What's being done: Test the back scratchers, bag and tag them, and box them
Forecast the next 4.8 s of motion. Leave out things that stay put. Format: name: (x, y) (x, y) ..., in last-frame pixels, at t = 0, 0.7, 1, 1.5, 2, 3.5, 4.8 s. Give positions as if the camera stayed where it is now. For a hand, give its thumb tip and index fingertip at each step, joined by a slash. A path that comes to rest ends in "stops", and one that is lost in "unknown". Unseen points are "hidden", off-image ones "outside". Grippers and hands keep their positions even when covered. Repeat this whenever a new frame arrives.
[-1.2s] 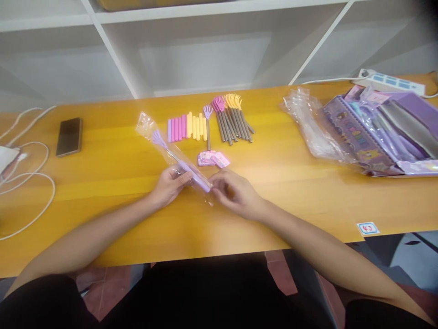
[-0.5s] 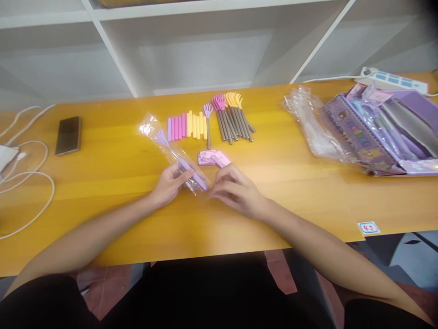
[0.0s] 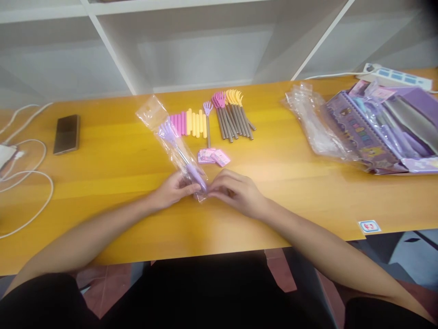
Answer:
purple back scratcher in clear plastic bag: (175, 149) (172, 151) (173, 150) (180, 155) (180, 154) (194, 153) (194, 150)
left hand: (200, 189)/(204, 177) (205, 199)/(208, 187) (204, 194)/(207, 185) (205, 201)/(210, 192) (204, 199)/(211, 192) (205, 200)/(207, 191) (202, 197)/(205, 185)
right hand: (210, 196)/(209, 192) (208, 195)/(210, 183) (211, 190)/(212, 188) (208, 196)/(216, 201) (207, 196)/(217, 202) (211, 198)/(210, 206) (212, 199)/(212, 202)

